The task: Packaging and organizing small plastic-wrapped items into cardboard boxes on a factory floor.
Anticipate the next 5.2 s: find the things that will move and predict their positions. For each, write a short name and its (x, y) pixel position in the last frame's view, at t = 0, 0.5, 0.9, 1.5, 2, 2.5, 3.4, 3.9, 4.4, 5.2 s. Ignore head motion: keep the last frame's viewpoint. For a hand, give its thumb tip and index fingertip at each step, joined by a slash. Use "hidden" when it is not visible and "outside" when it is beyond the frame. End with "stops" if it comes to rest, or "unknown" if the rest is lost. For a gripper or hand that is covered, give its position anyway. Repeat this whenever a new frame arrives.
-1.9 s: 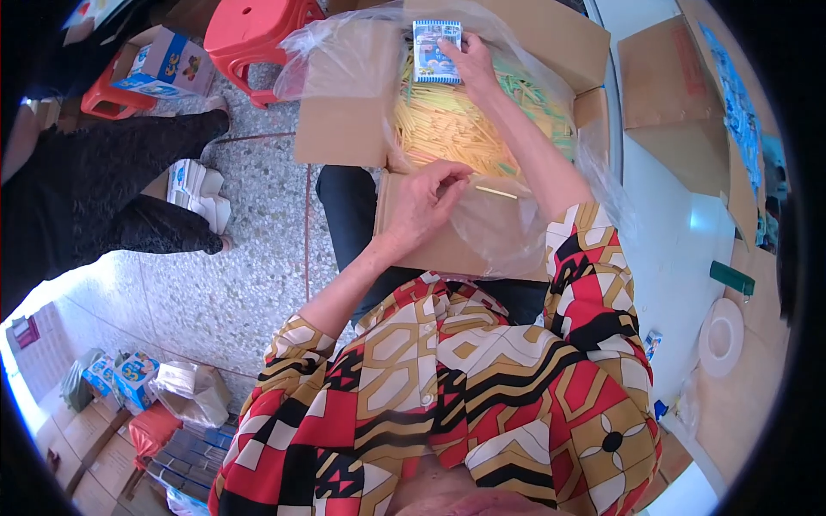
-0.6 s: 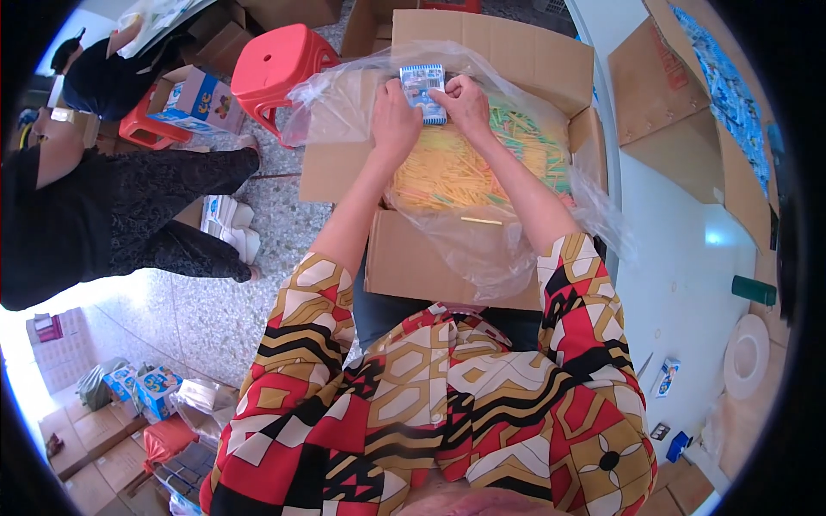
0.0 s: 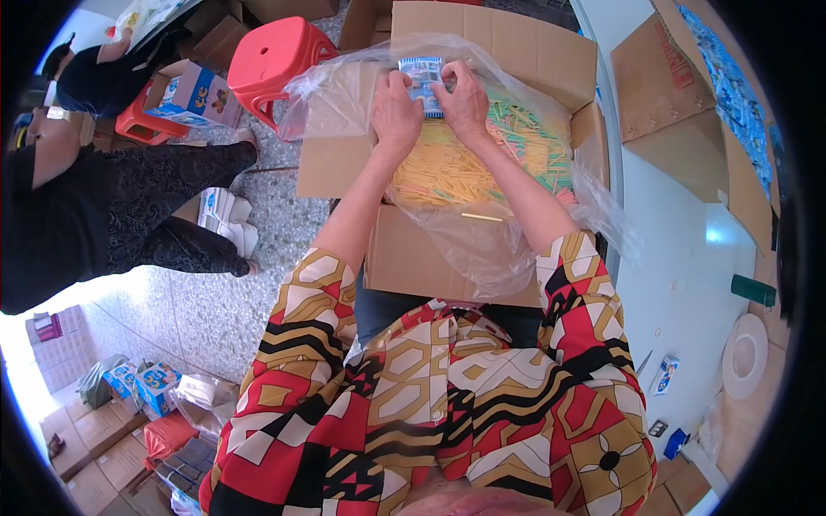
stack of blue-and-white pouches: (421, 85) (426, 86) (434, 162) (442, 202) (448, 213) (440, 207) (418, 227) (426, 253) (386, 231) (367, 237)
blue-and-white pouch: hidden hidden hidden hidden hidden hidden hidden (453, 261) (413, 230) (393, 227)
left hand: (416, 102)/(404, 84) (412, 87)/(380, 63) (432, 140)/(451, 140) (453, 198)/(472, 188) (446, 204)/(472, 195) (454, 220)/(459, 196) (448, 236)/(442, 219) (444, 262)/(445, 255) (413, 239)/(408, 232) (395, 238)/(383, 241)
right hand: (433, 86)/(447, 75) (436, 92)/(441, 88) (453, 157)/(451, 138) (463, 188)/(467, 183) (483, 193)/(489, 187) (474, 204)/(480, 202) (467, 241)/(470, 221) (462, 258)/(462, 249) (415, 252)/(412, 238) (408, 134)/(411, 125)

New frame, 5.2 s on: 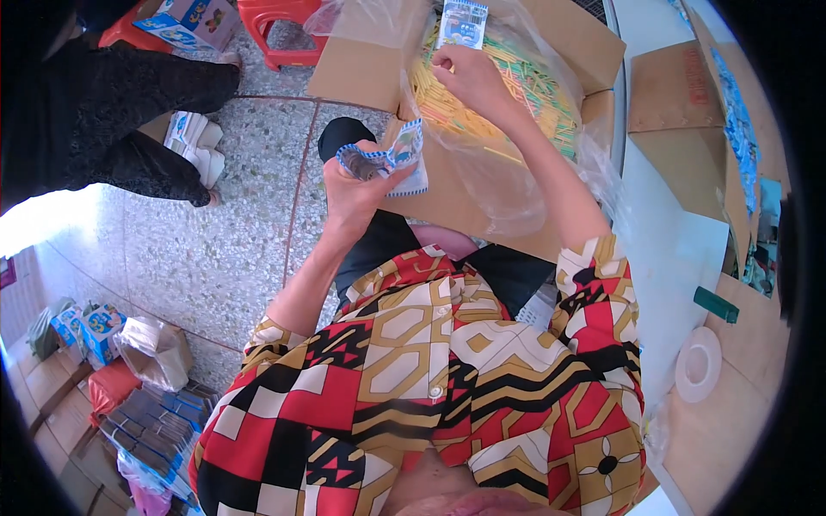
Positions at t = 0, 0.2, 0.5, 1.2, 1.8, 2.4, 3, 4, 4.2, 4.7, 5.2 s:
stack of blue-and-white pouches: (369, 165) (367, 168) (367, 169) (373, 168) (379, 163) (419, 152) (443, 139) (470, 117) (472, 126) (477, 124) (467, 124)
blue-and-white pouch: (408, 155) (406, 158) (406, 159) (413, 159) (422, 160) (456, 167) (489, 159) (603, 154) (638, 165) (650, 169) (655, 174)
bunch of yellow sticks: hidden hidden hidden (429, 68) (477, 107) (517, 130) (526, 129) (605, 150) (632, 169) (646, 170) (652, 175)
left hand: (408, 168)/(393, 169) (406, 170)/(391, 170) (406, 172)/(391, 172) (411, 173)/(396, 171) (416, 177)/(405, 163) (450, 167)/(440, 158) (472, 159)/(469, 140) (500, 147)/(499, 129) (496, 132)/(501, 131) (495, 127)/(501, 132) (490, 135)/(489, 126)
right hand: (434, 70)/(438, 63) (423, 69)/(433, 65) (432, 74)/(439, 66) (440, 78)/(437, 69) (468, 112)/(468, 112) (506, 134)/(499, 127) (506, 140)/(504, 126) (618, 154)/(610, 133) (663, 178)/(660, 165) (661, 177)/(660, 171) (650, 156)/(655, 147)

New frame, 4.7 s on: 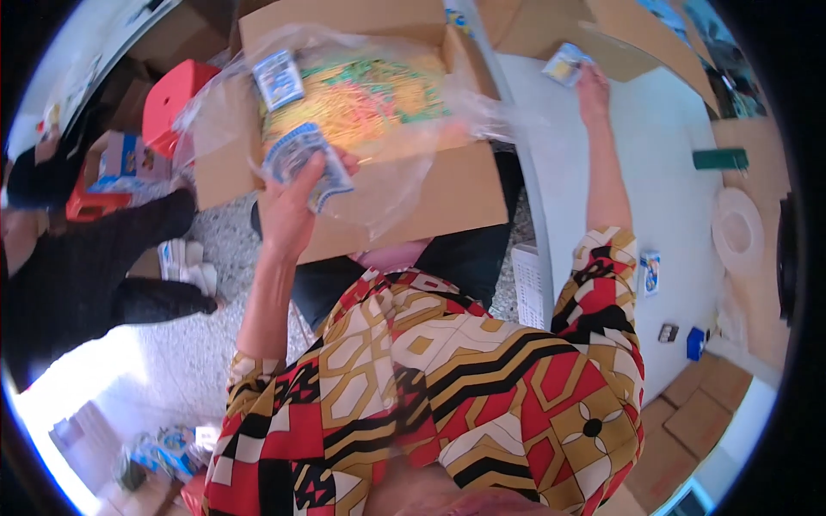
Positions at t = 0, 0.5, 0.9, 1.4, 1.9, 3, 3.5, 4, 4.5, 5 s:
stack of blue-and-white pouches: (305, 161) (302, 166) (298, 176) (305, 201) (296, 208) (269, 213) (269, 215) (261, 223) stops
left hand: (318, 153)/(334, 150) (321, 161)/(322, 153) (323, 174)/(320, 167) (334, 205)/(330, 192) (325, 209)/(317, 203) (300, 206)/(292, 195) (295, 207)/(287, 199) (287, 212)/(278, 204) stops
right hand: (579, 64)/(575, 59) (527, 53)/(528, 40) (332, 175)/(319, 148) (336, 185)/(324, 182) (322, 209)/(317, 205) (294, 206)/(278, 200) (282, 177)/(272, 167) (303, 136)/(310, 125) (298, 133)/(296, 130) (323, 121)/(327, 119)

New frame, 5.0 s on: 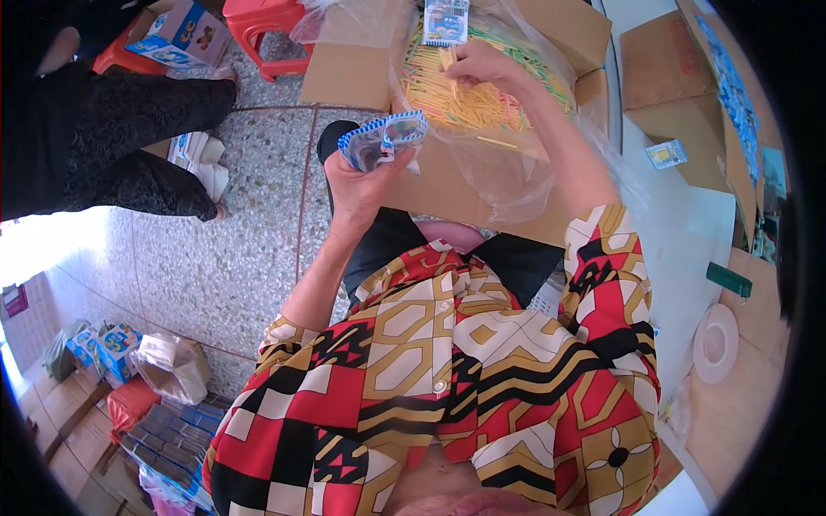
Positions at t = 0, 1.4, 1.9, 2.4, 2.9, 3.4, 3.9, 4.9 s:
stack of blue-and-white pouches: (366, 144) (429, 134) (451, 125) (464, 119) (475, 121) (448, 107) (491, 121) (475, 125)
blue-and-white pouch: (405, 132) (482, 135) (511, 137) (519, 137) (522, 139) (510, 122) (596, 115) (655, 145)
bunch of yellow sticks: (450, 67) (561, 103) (551, 117) (547, 131) (548, 133) (520, 109) (588, 121) (649, 148)
left hand: (407, 152)/(399, 132) (462, 151)/(461, 137) (483, 151)/(482, 132) (496, 147)/(493, 120) (505, 150)/(503, 121) (497, 133)/(492, 100) (491, 127)/(489, 104) (474, 128)/(472, 105)
right hand: (447, 78)/(450, 78) (543, 93)/(536, 88) (514, 123)/(515, 111) (533, 103)/(506, 73) (543, 92)/(498, 67) (542, 111)/(526, 93) (637, 121)/(633, 106) (670, 156)/(673, 154)

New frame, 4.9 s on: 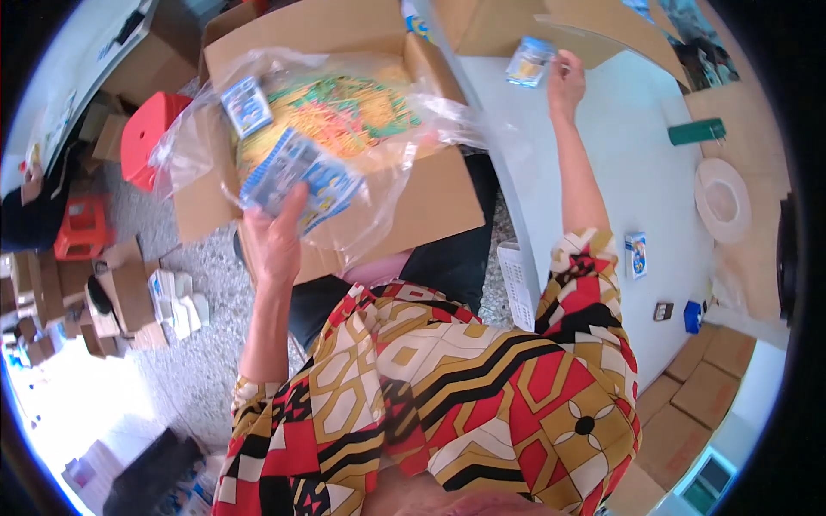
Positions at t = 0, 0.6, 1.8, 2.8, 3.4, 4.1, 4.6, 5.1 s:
stack of blue-and-white pouches: (301, 182) (300, 186) (283, 220) (243, 252) (246, 251) (252, 233) (281, 203) (279, 192)
blue-and-white pouch: hidden (295, 184) (284, 222) (238, 242) (240, 239) (254, 223) (289, 196) (276, 197)
bunch of yellow sticks: hidden hidden hidden hidden (269, 153) (320, 152) (253, 185) (259, 183)
right hand: (552, 59)/(555, 55) (325, 165)/(334, 163) (323, 221)/(307, 210) (288, 141)/(293, 137) (291, 141)/(289, 142) (328, 161)/(331, 156) (282, 180)/(281, 175) (287, 172)/(278, 160)

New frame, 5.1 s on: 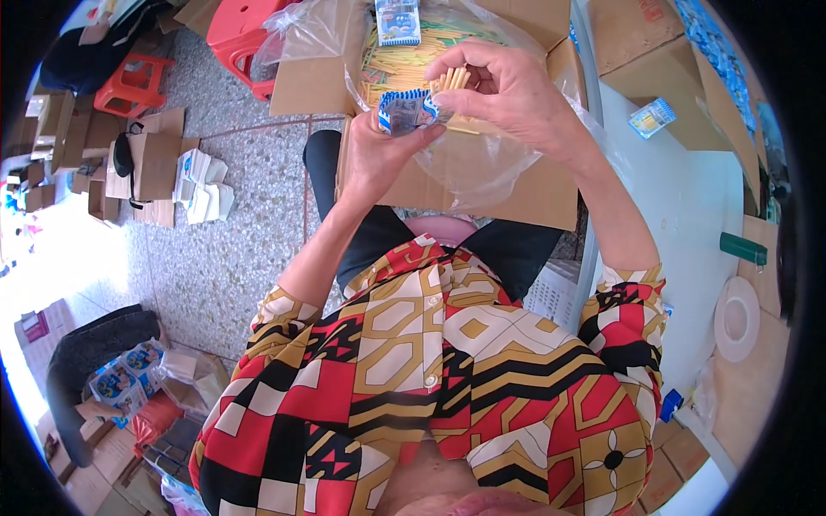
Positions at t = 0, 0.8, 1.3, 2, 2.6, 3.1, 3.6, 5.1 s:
stack of blue-and-white pouches: (404, 112) (416, 101) (416, 111) (416, 115) (423, 122) (432, 124) (451, 117) (406, 140)
blue-and-white pouch: (440, 111) (479, 103) (615, 101) (645, 118) (639, 112) (630, 106) (643, 107) (643, 107)
bunch of yellow sticks: (450, 88) (487, 72) (608, 107) (638, 123) (634, 116) (626, 111) (640, 113) (640, 113)
left hand: (435, 131)/(428, 116) (453, 117)/(450, 93) (425, 110)/(423, 91) (421, 112)/(420, 97) (426, 119)/(426, 104) (441, 121)/(437, 101) (465, 126)/(464, 107) (432, 156)/(428, 142)
right hand: (445, 96)/(438, 81) (511, 82)/(502, 71) (641, 107)/(638, 95) (656, 122)/(660, 119) (634, 112)/(637, 106) (629, 104)/(633, 101) (563, 94)/(567, 74) (457, 153)/(454, 127)

